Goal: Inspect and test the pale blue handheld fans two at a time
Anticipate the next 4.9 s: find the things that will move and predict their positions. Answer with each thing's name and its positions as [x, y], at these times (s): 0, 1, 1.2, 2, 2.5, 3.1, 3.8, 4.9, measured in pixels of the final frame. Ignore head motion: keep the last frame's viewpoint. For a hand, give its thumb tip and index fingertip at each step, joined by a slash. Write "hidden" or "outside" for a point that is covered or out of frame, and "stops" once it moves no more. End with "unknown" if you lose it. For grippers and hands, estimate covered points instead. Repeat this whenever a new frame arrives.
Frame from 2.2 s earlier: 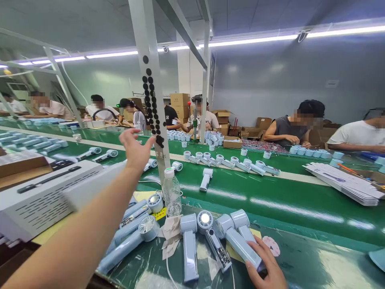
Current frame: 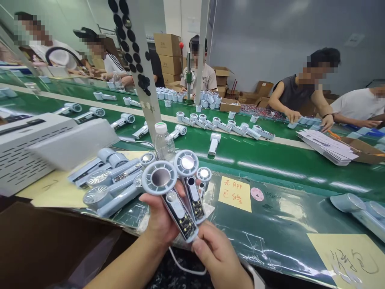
pale blue handheld fan: [170, 198] [189, 207] [192, 205] [201, 199] [198, 201] [195, 203] [201, 206] [203, 214]
pale blue handheld fan: [191, 185] [206, 189] [235, 199] [235, 203] [232, 209] [230, 214] [235, 215] [235, 225]
white charging cable: [183, 267] [220, 240] hidden hidden hidden hidden hidden hidden
left hand: [150, 197]/[185, 197] [188, 208]/[197, 195] unknown
right hand: [192, 239]/[188, 253] [225, 215]/[220, 196] [230, 224]/[221, 198] [233, 215]/[225, 206] [230, 222]/[222, 212] [231, 220]/[217, 213] [238, 216]/[226, 211] [243, 214]/[229, 218]

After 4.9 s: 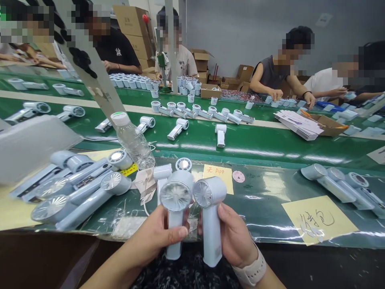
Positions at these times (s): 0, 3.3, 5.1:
pale blue handheld fan: [176, 210] [172, 200] [295, 178]
pale blue handheld fan: [211, 215] [213, 203] [314, 179]
left hand: [188, 228]/[190, 207] [194, 210]/[190, 174] unknown
right hand: [218, 202]/[206, 208] [193, 251]/[224, 177] unknown

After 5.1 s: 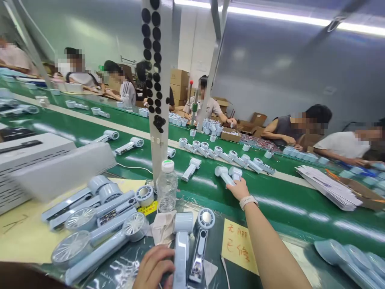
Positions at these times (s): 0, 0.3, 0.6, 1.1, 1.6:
pale blue handheld fan: hidden [249, 220] outside [188, 288] outside
pale blue handheld fan: hidden hidden [231, 271] [211, 266] [220, 272]
white charging cable: [226, 273] [226, 273] outside outside outside

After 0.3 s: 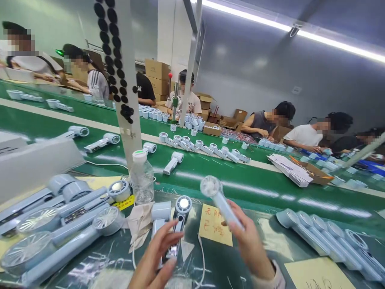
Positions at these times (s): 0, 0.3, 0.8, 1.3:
pale blue handheld fan: [220, 201] [184, 260] [152, 258] [151, 262]
pale blue handheld fan: hidden [201, 245] [175, 238] [181, 240]
white charging cable: [202, 258] [195, 275] outside outside
left hand: [173, 258]/[177, 220] [187, 253]/[194, 253] [119, 269]/[162, 244] [124, 264]/[166, 254]
right hand: [221, 219]/[216, 212] outside/[186, 282] [196, 258]/[192, 258] outside

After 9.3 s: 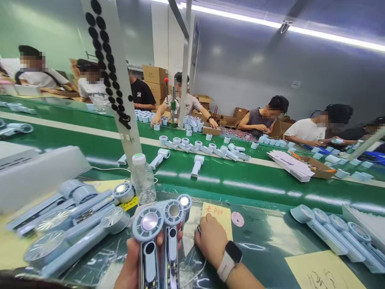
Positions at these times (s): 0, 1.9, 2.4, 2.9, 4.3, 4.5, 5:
pale blue handheld fan: [149, 245] hidden [182, 248] [179, 246] [182, 250] [184, 253] [187, 261]
pale blue handheld fan: [172, 238] [215, 238] [216, 251] [215, 252] [216, 256] [218, 258] [217, 264]
right hand: [201, 230]/[197, 229] [208, 263]/[201, 235] [216, 262]/[206, 247] [214, 266]/[205, 253] [215, 259]/[206, 254] [217, 259]/[207, 260] [225, 251]/[207, 256]

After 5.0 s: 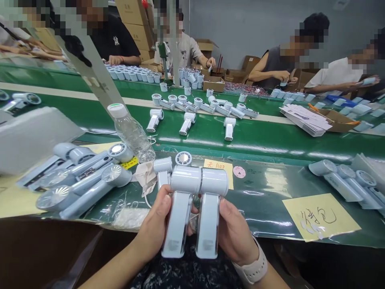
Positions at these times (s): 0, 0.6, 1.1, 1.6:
pale blue handheld fan: [180, 207] [181, 209] [187, 205] [195, 205]
pale blue handheld fan: [211, 209] [214, 214] [221, 207] [227, 207]
left hand: [175, 195]/[181, 194] [181, 215]/[191, 212] [186, 220]/[196, 188] [191, 224]/[197, 188]
right hand: [219, 198]/[201, 202] [220, 195]/[207, 209] [231, 190]/[220, 185] [233, 190]/[218, 190]

